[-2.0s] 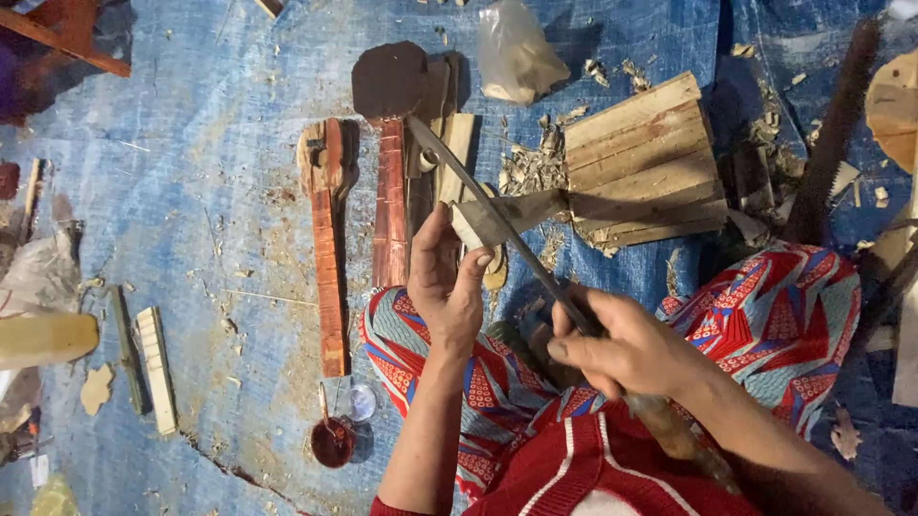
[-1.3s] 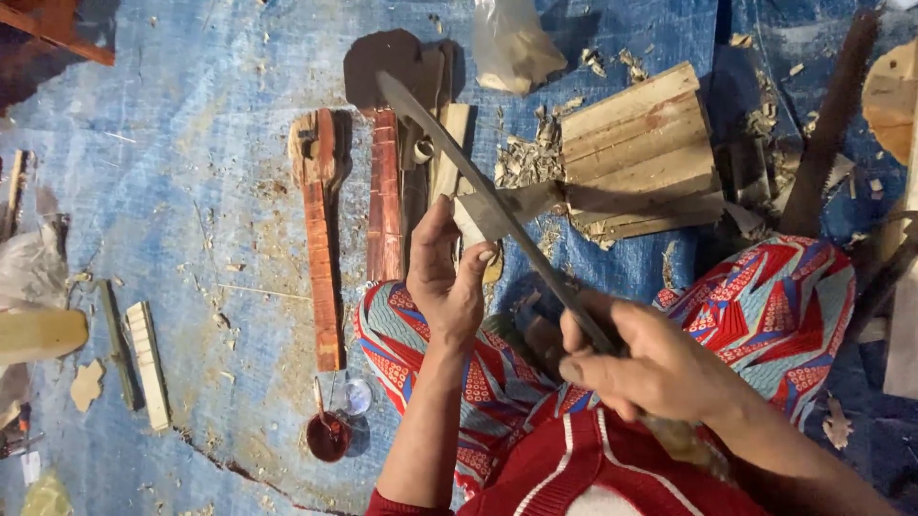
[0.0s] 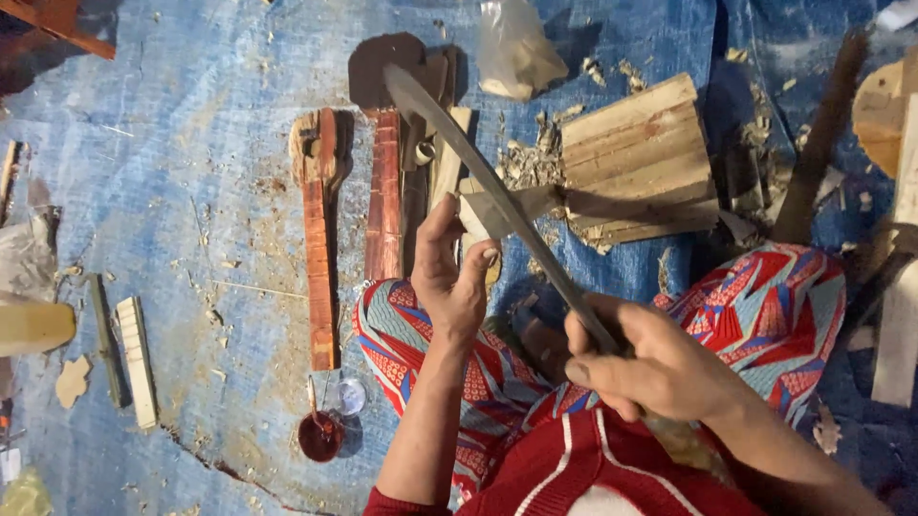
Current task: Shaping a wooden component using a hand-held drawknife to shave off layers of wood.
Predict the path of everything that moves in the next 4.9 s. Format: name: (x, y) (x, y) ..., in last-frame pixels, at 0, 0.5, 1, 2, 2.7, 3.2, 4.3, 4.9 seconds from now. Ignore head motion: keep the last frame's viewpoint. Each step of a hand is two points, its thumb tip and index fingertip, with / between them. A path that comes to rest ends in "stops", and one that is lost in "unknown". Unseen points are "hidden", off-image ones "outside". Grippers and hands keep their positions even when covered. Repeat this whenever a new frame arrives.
right hand: (578, 375)/(581, 360) (561, 333)/(566, 333) (560, 337)/(563, 333) (577, 382)/(573, 375) (585, 389)/(586, 365) (562, 336)/(566, 334) (559, 332)/(566, 325) (564, 340)/(571, 338)

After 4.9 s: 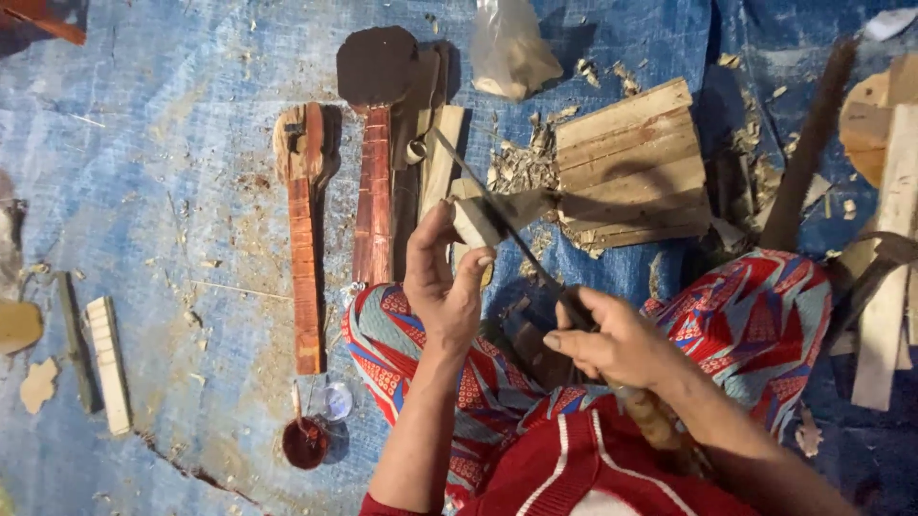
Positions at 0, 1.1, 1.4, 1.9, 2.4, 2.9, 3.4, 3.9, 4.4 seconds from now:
right hand: (557, 341)/(563, 338) (566, 346)/(568, 344) (557, 340)/(563, 334) (578, 388)/(580, 373) (556, 330)/(565, 324) (560, 342)/(568, 336) (567, 339)/(573, 335) (574, 354)/(573, 347) (560, 337)/(572, 341)

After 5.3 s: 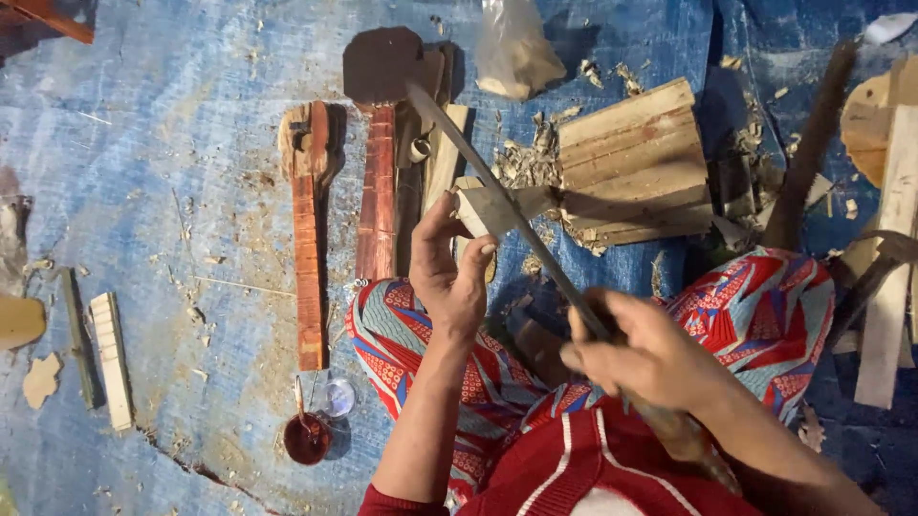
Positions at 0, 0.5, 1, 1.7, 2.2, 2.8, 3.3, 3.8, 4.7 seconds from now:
long curved knife with wooden handle: (559, 278) (561, 279) (582, 281) (583, 279) (571, 287) (514, 295) (531, 292) (529, 292) (542, 281)
long pale wooden piece being shaped: (506, 206) (509, 210) (502, 210) (458, 225) (458, 236) (473, 217) (485, 222) (486, 225) (494, 215)
left hand: (500, 237)/(446, 196) (500, 238)/(447, 197) (491, 241)/(436, 199) (387, 288)/(354, 257) (399, 277)/(366, 269) (435, 263)/(390, 221) (463, 262)/(412, 212) (475, 268)/(423, 215) (479, 267)/(433, 221)
right hand: (576, 357)/(579, 350) (565, 330)/(574, 330) (580, 314)/(588, 317) (586, 312)/(582, 301) (580, 325)/(580, 323) (557, 380)/(544, 360) (557, 367)/(552, 352) (551, 363)/(550, 348) (566, 366)/(566, 349)

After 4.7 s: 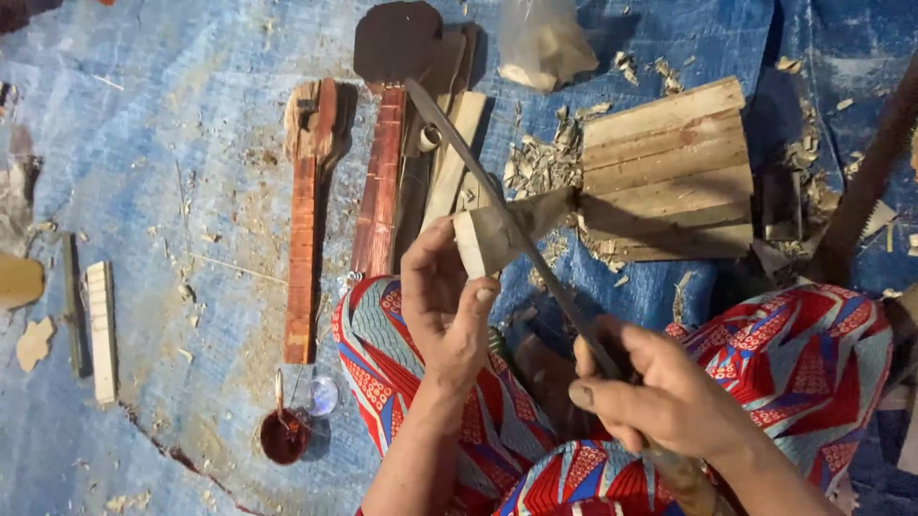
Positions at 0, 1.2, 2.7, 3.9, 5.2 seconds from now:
long curved knife with wooden handle: (564, 301) (573, 309) (582, 317) (575, 303) (567, 308)
left hand: (495, 283)/(448, 229) (501, 279)/(447, 211) (512, 291)/(456, 220) (508, 279)/(453, 214) (504, 286)/(448, 223)
right hand: (582, 398)/(584, 379) (578, 364)/(581, 355) (619, 435)/(615, 417) (587, 370)/(592, 362) (587, 394)/(587, 382)

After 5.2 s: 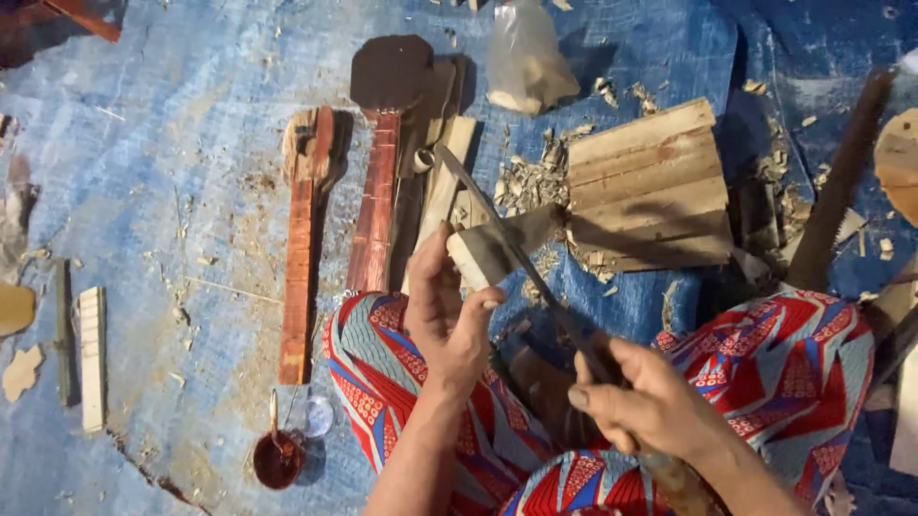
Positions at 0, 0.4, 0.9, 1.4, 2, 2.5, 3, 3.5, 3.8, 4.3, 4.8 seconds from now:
long curved knife with wooden handle: (561, 315) (564, 317) (568, 313) (566, 306) (564, 310) (564, 315) (576, 328) (571, 321) (564, 316) stops
left hand: (501, 293)/(446, 232) (512, 296)/(455, 233) (520, 293)/(462, 227) (516, 295)/(465, 228) (511, 302)/(453, 235) (516, 301)/(466, 235) (519, 304)/(461, 237) (505, 300)/(453, 235) (518, 294)/(465, 229) (521, 299)/(465, 234) (517, 302)/(464, 237)
right hand: (582, 400)/(581, 388) (582, 395)/(585, 385) (583, 392)/(584, 378) (584, 374)/(589, 368) (580, 385)/(585, 374) (587, 401)/(588, 388) (613, 456)/(613, 429) (600, 425)/(602, 406) (583, 395)/(588, 384) (581, 397)/(584, 381) (580, 401)/(592, 392)

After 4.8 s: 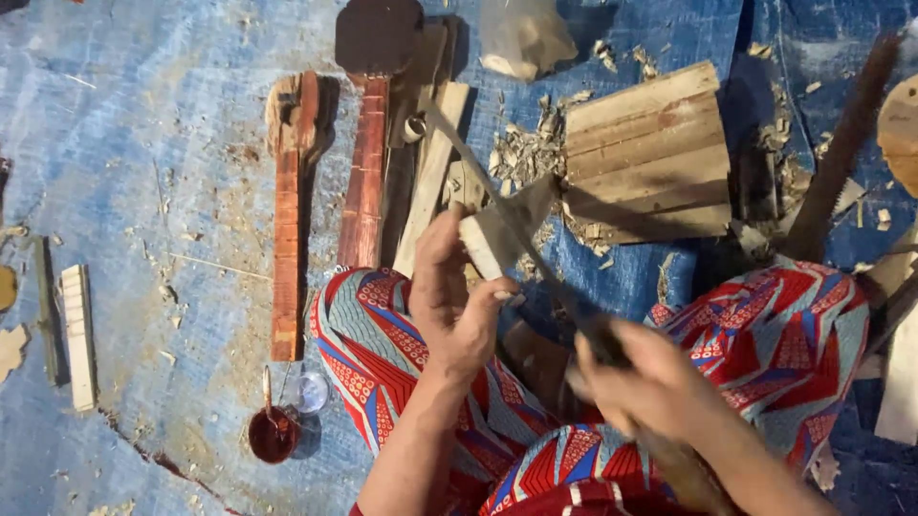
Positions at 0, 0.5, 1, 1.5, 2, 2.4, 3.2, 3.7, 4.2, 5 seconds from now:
long curved knife with wooden handle: (559, 292) (568, 303) (570, 301) (592, 290) (562, 286) (567, 289) (562, 288) (573, 301) stops
left hand: (514, 282)/(458, 214) (518, 282)/(461, 216) (516, 278)/(460, 212) (512, 275)/(448, 203) (499, 273)/(443, 207) (496, 267)/(443, 203) (509, 275)/(458, 207) (506, 273)/(450, 208) (509, 275)/(458, 210) (502, 265)/(446, 200)
right hand: (576, 382)/(589, 373) (597, 410)/(597, 392) (586, 373)/(591, 367) (603, 332)/(602, 333) (575, 357)/(579, 346) (597, 396)/(598, 380) (581, 371)/(585, 359) (618, 440)/(611, 411) (583, 379)/(588, 370) (619, 429)/(612, 400)

